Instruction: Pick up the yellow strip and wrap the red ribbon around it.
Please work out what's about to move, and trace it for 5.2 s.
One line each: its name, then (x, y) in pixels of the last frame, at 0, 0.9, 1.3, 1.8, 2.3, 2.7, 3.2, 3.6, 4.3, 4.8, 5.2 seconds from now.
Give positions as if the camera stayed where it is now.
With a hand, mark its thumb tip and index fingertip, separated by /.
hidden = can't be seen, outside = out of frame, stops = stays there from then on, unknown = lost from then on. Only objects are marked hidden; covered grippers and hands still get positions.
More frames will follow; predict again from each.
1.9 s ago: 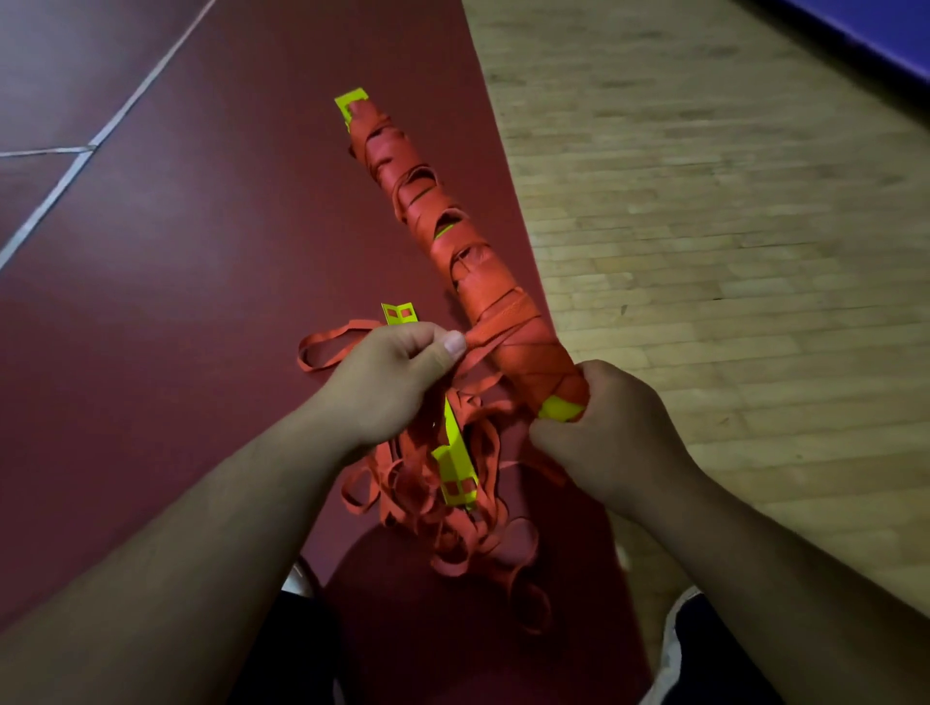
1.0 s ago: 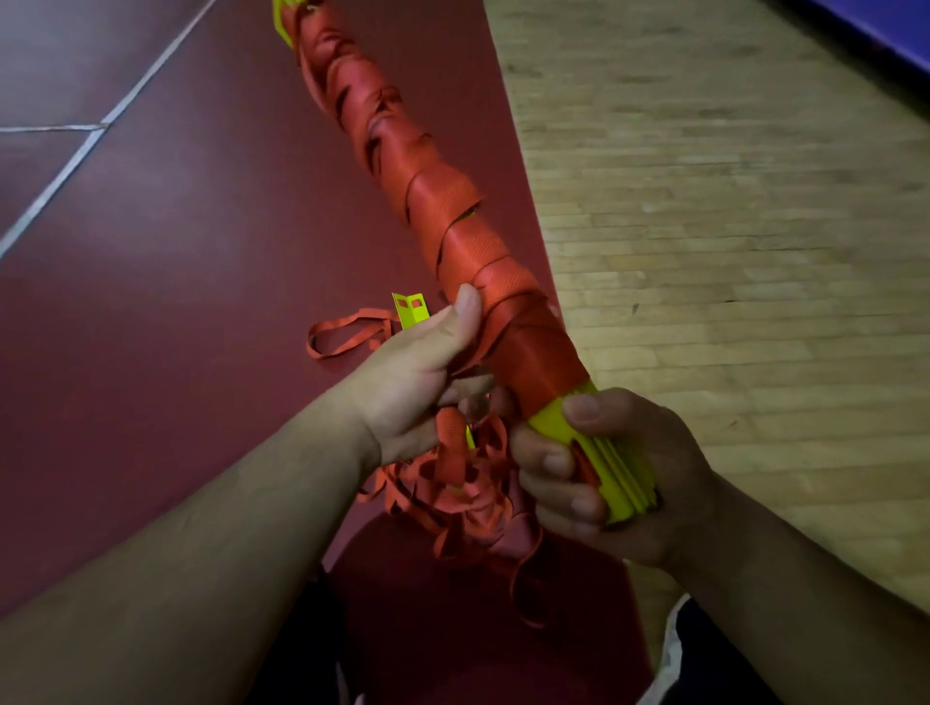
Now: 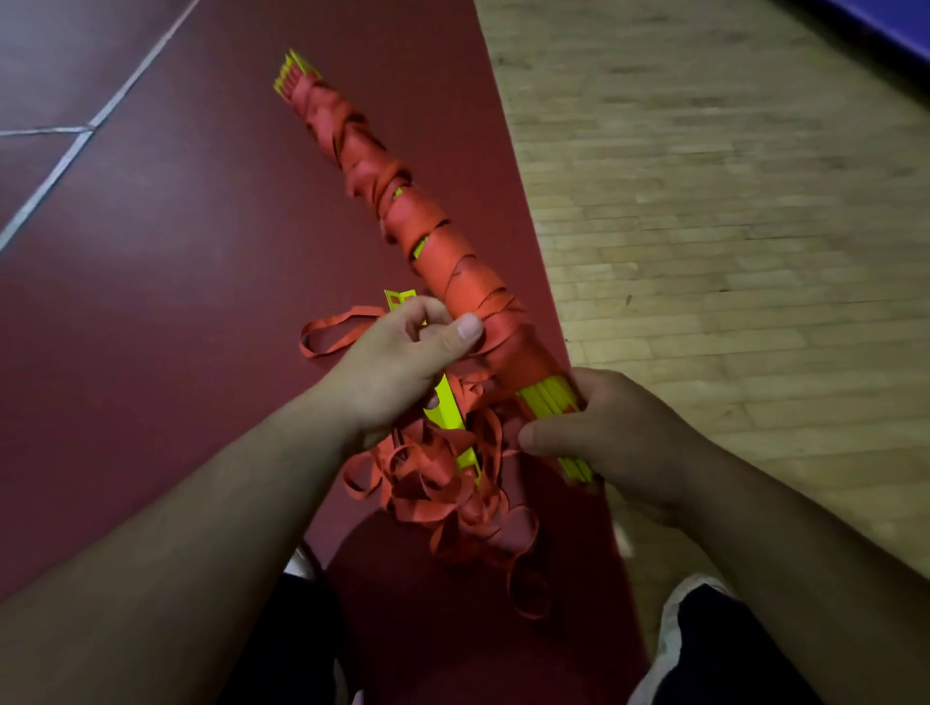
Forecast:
bundle of yellow strips wrapped in red ribbon: (443, 269) (367, 270) (418, 229) (406, 291) (395, 298) (415, 287) (381, 292) (359, 300) (430, 286) (454, 283) (520, 194)
red ribbon: (477, 337) (469, 343) (465, 330) (449, 335) (460, 352) (445, 337) (443, 345) (452, 354) (434, 339) (456, 399) (439, 368)
left hand: (481, 317)/(462, 332) (490, 314)/(485, 330) (490, 355)/(475, 341) (468, 350)/(427, 373) (475, 327)/(443, 346) (456, 357)/(444, 362) (458, 343)/(453, 344) (466, 341)/(448, 367) (407, 350)/(395, 381) (432, 439)/(424, 447) (403, 421)/(412, 432)
right hand: (514, 441)/(522, 423) (522, 425)/(552, 345) (552, 418)/(581, 404) (572, 481)/(551, 478) (509, 445)/(536, 397) (552, 449)/(552, 425) (565, 482)/(536, 468) (523, 410)/(556, 377) (522, 427)/(550, 435) (532, 408)/(564, 418) (568, 346)/(581, 350)

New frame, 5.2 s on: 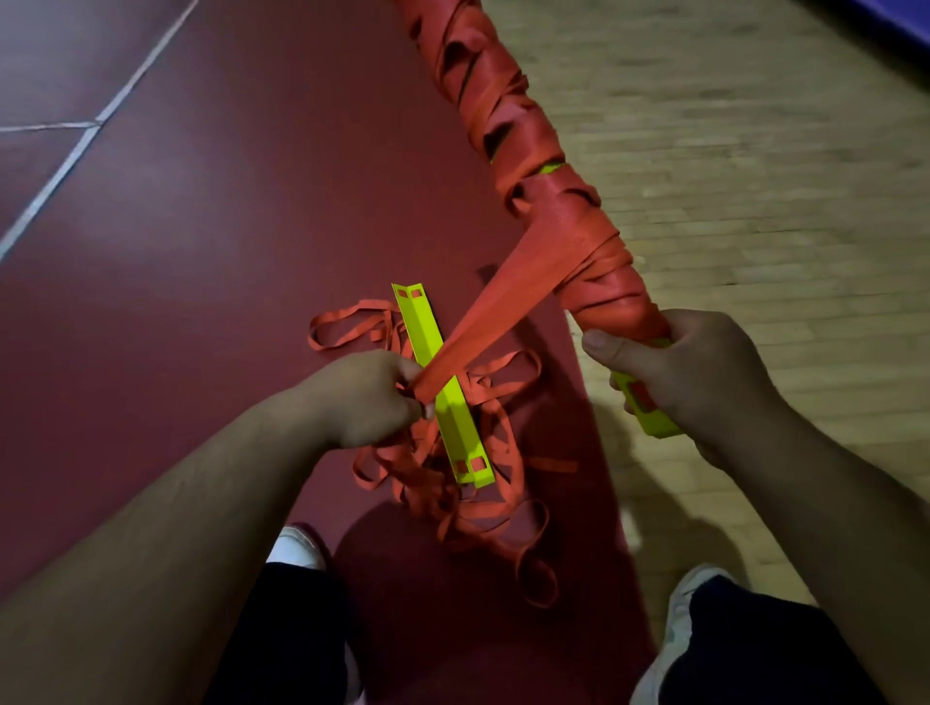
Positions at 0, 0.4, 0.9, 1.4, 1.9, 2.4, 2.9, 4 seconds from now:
bundle of yellow strips wrapped in red ribbon: (538, 182) (563, 171) (576, 171) (567, 205) (502, 218) (491, 236) (434, 262) (429, 266)
red ribbon: (453, 356) (431, 342) (439, 325) (406, 287) (378, 299) (465, 356) (449, 313) (429, 307)
left hand: (418, 409)/(427, 419) (369, 384)/(416, 393) (412, 364)/(406, 370) (403, 311)/(413, 324) (358, 318)/(371, 337) (463, 380)/(419, 303) (471, 336)/(475, 334) (431, 315)/(430, 316)
right hand: (585, 332)/(596, 337) (597, 330)/(608, 337) (615, 326)/(616, 336) (594, 341)/(612, 359) (565, 364)/(583, 359) (559, 377)/(572, 376) (544, 399)/(565, 391) (559, 411)/(531, 443)

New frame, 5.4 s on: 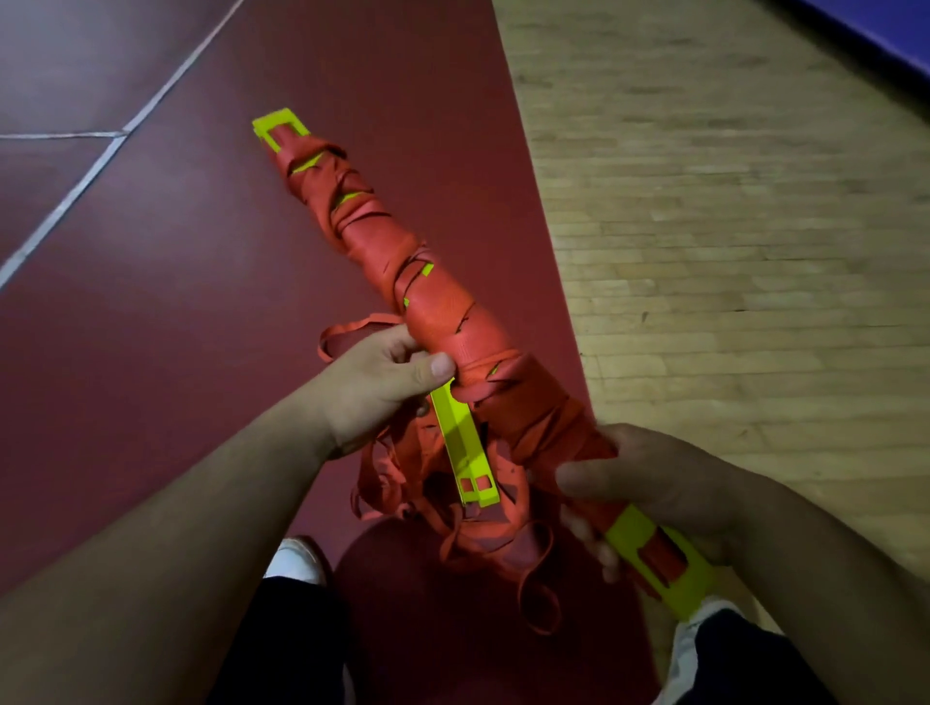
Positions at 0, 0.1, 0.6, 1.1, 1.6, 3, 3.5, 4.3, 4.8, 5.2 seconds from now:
bundle of yellow strips wrapped in red ribbon: (472, 349) (471, 349) (462, 347) (481, 312) (475, 344) (465, 365) (470, 356) (482, 376) (482, 360) (483, 354)
red ribbon: (453, 363) (455, 364) (466, 362) (477, 347) (455, 348) (423, 341) (445, 331) (432, 350) (458, 332) (441, 333)
left hand: (467, 366)/(466, 367) (470, 372)/(470, 370) (477, 345)/(470, 361) (477, 353)/(459, 364) (476, 341)/(478, 375) (433, 334)/(422, 377) (451, 307)/(436, 339) (443, 350)/(426, 402) (468, 315)/(460, 366) (454, 314)/(423, 358)
right hand: (549, 497)/(538, 483) (570, 498)/(542, 497) (504, 480)/(531, 382) (568, 455)/(555, 417) (543, 476)/(523, 466) (549, 502)/(527, 457) (511, 476)/(550, 391) (584, 502)/(553, 489) (519, 466)/(538, 390) (545, 490)/(534, 443)

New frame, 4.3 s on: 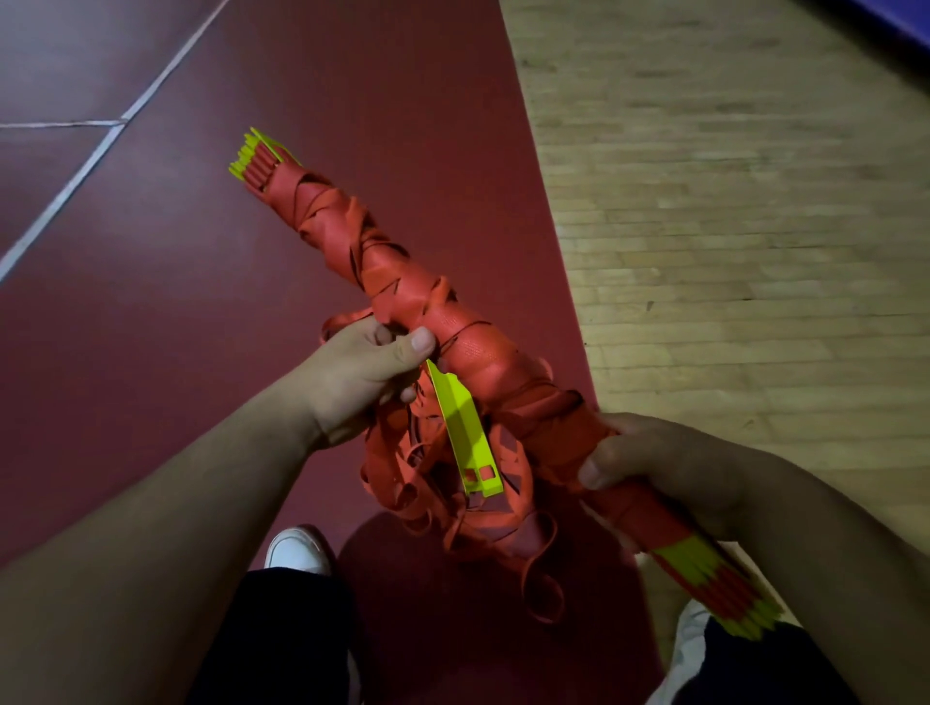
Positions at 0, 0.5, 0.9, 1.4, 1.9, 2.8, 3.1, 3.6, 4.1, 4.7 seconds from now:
bundle of yellow strips wrapped in red ribbon: (487, 363) (487, 347) (487, 341) (494, 348) (504, 345) (508, 344) (500, 372) (517, 355) (531, 366) (548, 354)
red ribbon: (436, 337) (462, 319) (445, 320) (455, 326) (468, 342) (469, 326) (449, 333) (472, 310) (467, 351) (468, 338)
left hand: (447, 337)/(430, 391) (472, 302)/(464, 354) (458, 300)/(426, 345) (470, 326)/(452, 332) (482, 368)/(495, 333) (494, 335)/(473, 323) (472, 350)/(459, 366) (494, 308)/(466, 321) (474, 366)/(441, 382) (446, 345)/(443, 373)
right hand: (592, 492)/(560, 479) (524, 456)/(544, 379) (552, 479)/(540, 432) (539, 480)/(534, 412) (541, 448)/(544, 374) (535, 426)/(554, 357) (550, 481)/(520, 420) (497, 469)/(537, 347) (559, 444)/(572, 379) (571, 446)/(563, 395)

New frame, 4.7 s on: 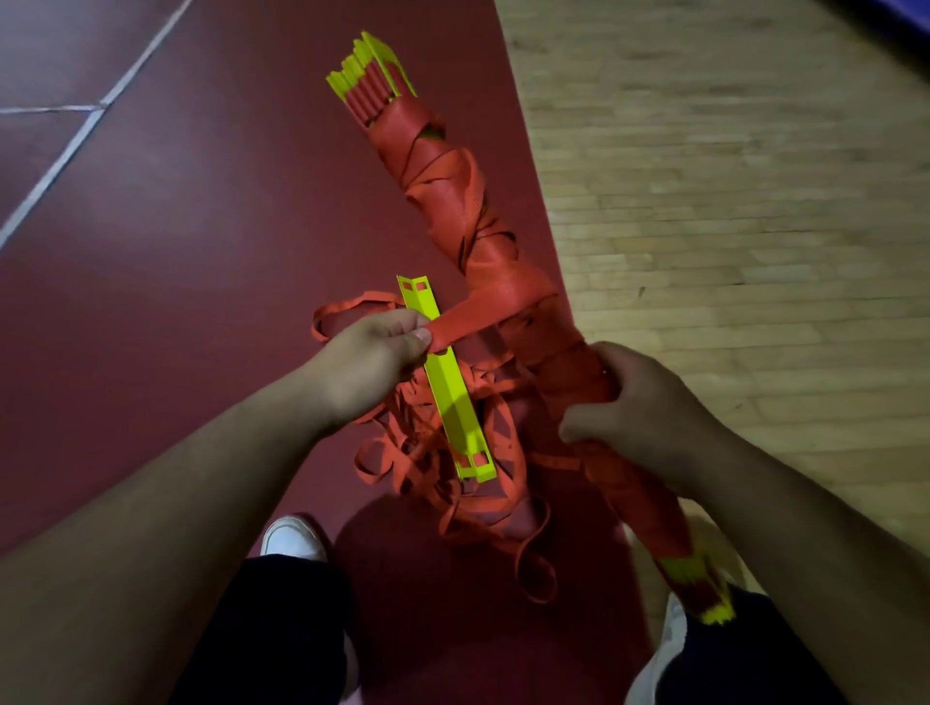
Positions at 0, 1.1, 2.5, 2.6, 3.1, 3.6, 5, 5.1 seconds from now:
bundle of yellow strips wrapped in red ribbon: (538, 337) (533, 361) (513, 359) (505, 357) (518, 344) (535, 373) (513, 336) (512, 336)
red ribbon: (458, 323) (464, 298) (448, 303) (443, 308) (473, 298) (468, 324) (480, 284) (482, 284)
left hand: (436, 330)/(433, 358) (455, 302)/(445, 347) (471, 309)/(453, 358) (460, 321)/(424, 367) (499, 313)/(479, 325) (478, 350)/(448, 351) (510, 296)/(507, 284) (510, 294)/(506, 283)
right hand: (560, 427)/(553, 378) (564, 451)/(527, 415) (557, 484)/(517, 427) (574, 501)/(517, 443) (521, 411)/(526, 338) (569, 460)/(523, 442) (490, 421)/(526, 320) (482, 420)/(530, 319)

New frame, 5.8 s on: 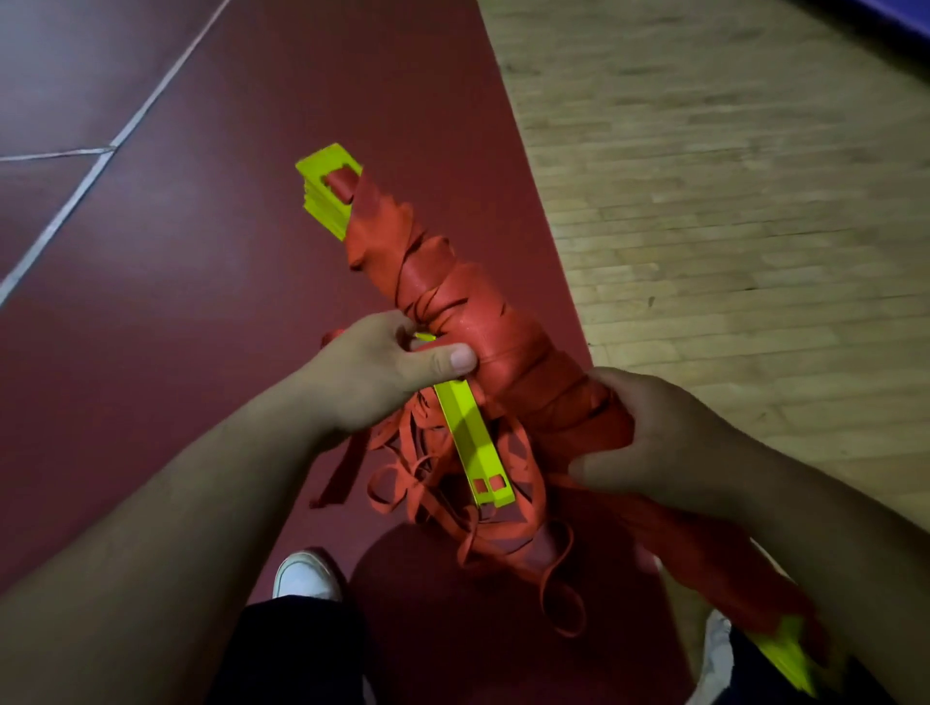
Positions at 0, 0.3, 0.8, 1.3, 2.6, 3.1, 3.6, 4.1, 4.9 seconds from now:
bundle of yellow strips wrapped in red ribbon: (559, 407) (550, 408) (577, 410) (589, 453) (537, 411) (576, 393) (557, 445) (545, 439) (568, 433)
red ribbon: (465, 342) (483, 323) (486, 366) (482, 356) (489, 303) (495, 312) (486, 325) (478, 318) (486, 339)
left hand: (498, 360)/(454, 380) (510, 350)/(475, 409) (507, 393)/(517, 355) (506, 379)/(489, 399) (524, 305)/(483, 333) (494, 318)/(472, 334) (483, 320)/(457, 343) (466, 316)/(450, 332) (475, 344)/(471, 321)
right hand: (576, 475)/(547, 404) (564, 485)/(532, 398) (590, 475)/(558, 388) (624, 519)/(543, 459) (513, 472)/(532, 373) (548, 451)/(563, 361) (555, 492)/(514, 468) (541, 461)/(504, 431) (544, 429)/(537, 416)

